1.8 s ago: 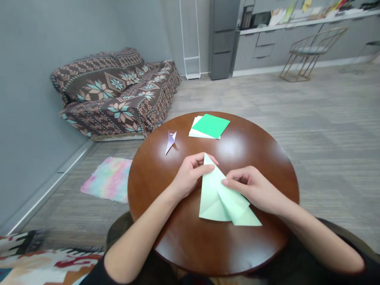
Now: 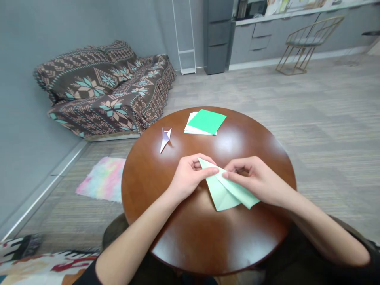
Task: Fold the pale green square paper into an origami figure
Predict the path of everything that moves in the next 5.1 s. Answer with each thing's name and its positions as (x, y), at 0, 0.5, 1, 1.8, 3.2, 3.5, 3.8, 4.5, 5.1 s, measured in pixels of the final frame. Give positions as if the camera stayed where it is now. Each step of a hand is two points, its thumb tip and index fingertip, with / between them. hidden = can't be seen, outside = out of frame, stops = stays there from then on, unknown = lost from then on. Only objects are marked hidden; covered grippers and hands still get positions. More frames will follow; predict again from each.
pale green folded paper: (226, 188) (221, 191) (219, 182) (221, 186) (217, 187) (217, 188) (216, 196) (223, 204) (213, 185)
left hand: (221, 171)/(215, 168) (210, 157)/(199, 170) (215, 166)/(214, 168) (217, 167)/(215, 170) (214, 166)/(210, 167) (210, 164)/(202, 167) (197, 153)/(190, 159) (218, 166)/(212, 171) (202, 155)/(199, 159)
right hand: (223, 175)/(227, 185) (216, 176)/(223, 185) (218, 173)/(220, 180) (212, 176)/(215, 178) (211, 178)/(214, 180) (211, 178)/(213, 181) (210, 184)/(214, 188) (212, 173)/(216, 176) (211, 182)/(212, 184)

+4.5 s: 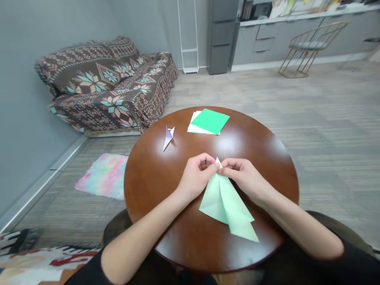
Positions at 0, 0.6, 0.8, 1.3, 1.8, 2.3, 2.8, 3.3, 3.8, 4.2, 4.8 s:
pale green folded paper: (227, 203) (217, 184) (219, 182) (216, 160) (221, 164) (224, 169) (217, 172) (213, 191) (218, 190) (215, 165) (210, 167)
left hand: (223, 165)/(217, 170) (207, 154)/(204, 158) (217, 162)/(213, 164) (207, 151)/(205, 152) (220, 169)/(218, 143) (217, 161)/(212, 151) (216, 161)/(218, 159) (221, 179)/(221, 170) (224, 180)/(219, 182) (223, 181)/(217, 152) (208, 176)/(209, 178)
right hand: (217, 172)/(221, 175) (215, 181)/(216, 182) (216, 179)/(217, 180) (234, 160)/(237, 163) (233, 158)/(236, 160) (225, 167)/(225, 160) (230, 165)/(226, 158) (234, 177)/(233, 175) (237, 177)/(235, 176) (236, 161)/(235, 165) (228, 171)/(225, 175)

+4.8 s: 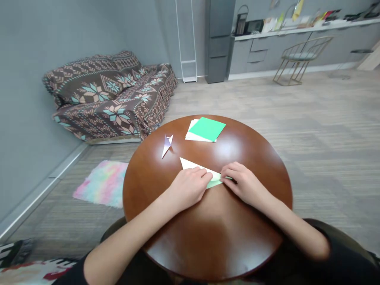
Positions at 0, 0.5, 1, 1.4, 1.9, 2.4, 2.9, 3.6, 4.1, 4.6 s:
pale green folded paper: (207, 174) (205, 189) (206, 188) (207, 188) (216, 193) (219, 200) (227, 184) (226, 196) (224, 203) (221, 205)
left hand: (205, 183)/(206, 185) (205, 179)/(204, 181) (204, 177)/(205, 177) (204, 181)/(210, 181) (211, 193)/(209, 186) (221, 190)/(212, 183) (230, 182)/(222, 181) (230, 182)/(224, 175) (233, 190)/(225, 183) (231, 193)/(224, 187)
right hand: (224, 178)/(222, 182) (224, 178)/(227, 184) (224, 178)/(228, 183) (224, 178)/(228, 183) (228, 173)/(229, 170) (231, 165)/(232, 162) (229, 169)/(229, 173) (226, 173)/(227, 178) (228, 173)/(231, 177) (232, 165)/(236, 174)

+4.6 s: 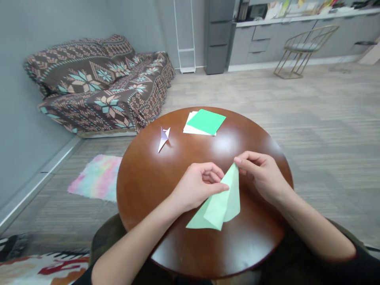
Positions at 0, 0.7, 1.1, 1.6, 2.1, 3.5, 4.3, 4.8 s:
pale green folded paper: (221, 203) (219, 202) (219, 202) (218, 195) (223, 197) (234, 201) (225, 191) (221, 198)
left hand: (231, 190)/(224, 183) (231, 192)/(224, 182) (229, 190)/(223, 182) (231, 183)/(223, 179) (232, 179)/(221, 178) (225, 170)/(220, 174) (210, 170)/(205, 170) (203, 175)/(205, 169)
right hand: (234, 160)/(238, 170) (229, 170)/(233, 175) (233, 159)/(233, 162) (228, 168)/(233, 173) (225, 168)/(226, 174) (220, 181)/(223, 184) (226, 168)/(224, 165) (215, 184)/(212, 182)

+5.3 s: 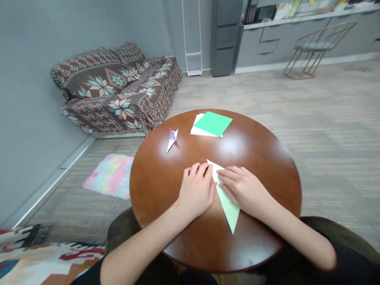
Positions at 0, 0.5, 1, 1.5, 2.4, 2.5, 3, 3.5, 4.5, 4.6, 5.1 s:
pale green folded paper: (227, 196) (228, 196) (227, 196) (228, 196) (227, 205) (227, 205) (228, 205) stops
left hand: (215, 183)/(215, 169) (215, 182)/(216, 167) (217, 183)/(215, 167) (218, 183)/(215, 168) (217, 192)/(223, 189) (216, 192)/(223, 189) (218, 191)/(223, 190) (218, 190)/(220, 181) (219, 189)/(215, 167) stops
right hand: (221, 183)/(219, 181) (224, 178)/(220, 180) (230, 177)/(217, 173) (234, 183)/(226, 186) (221, 175)/(227, 180) (219, 173)/(226, 178) (215, 163)/(220, 165) (222, 167)/(226, 168) (218, 169)/(223, 170) (220, 171)/(226, 173) (224, 192)/(227, 182)

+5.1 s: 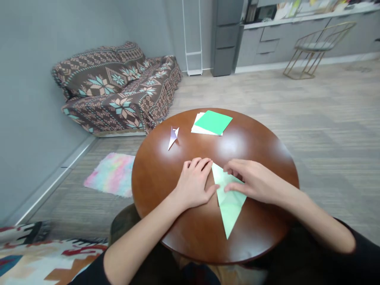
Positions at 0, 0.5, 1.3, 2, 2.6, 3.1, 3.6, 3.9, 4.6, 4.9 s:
pale green folded paper: (229, 198) (226, 175) (220, 165) (212, 171) (210, 172) (215, 179) (221, 183) (222, 187) (223, 192) (219, 195)
left hand: (219, 186)/(215, 164) (207, 167)/(206, 158) (212, 166)/(208, 163) (212, 163)/(214, 158) (206, 160)/(210, 162) (213, 167)/(210, 167) (209, 163)/(208, 168) (213, 165)/(207, 173) (211, 164)/(206, 170) (205, 159)/(196, 166)
right hand: (224, 188)/(227, 178) (231, 166)/(232, 168) (224, 162)/(228, 164) (226, 169)/(214, 163) (218, 180)/(214, 166) (218, 170)/(221, 173) (215, 171)/(216, 178) (215, 172)/(217, 178) (218, 175)/(221, 177) (217, 179)/(220, 181)

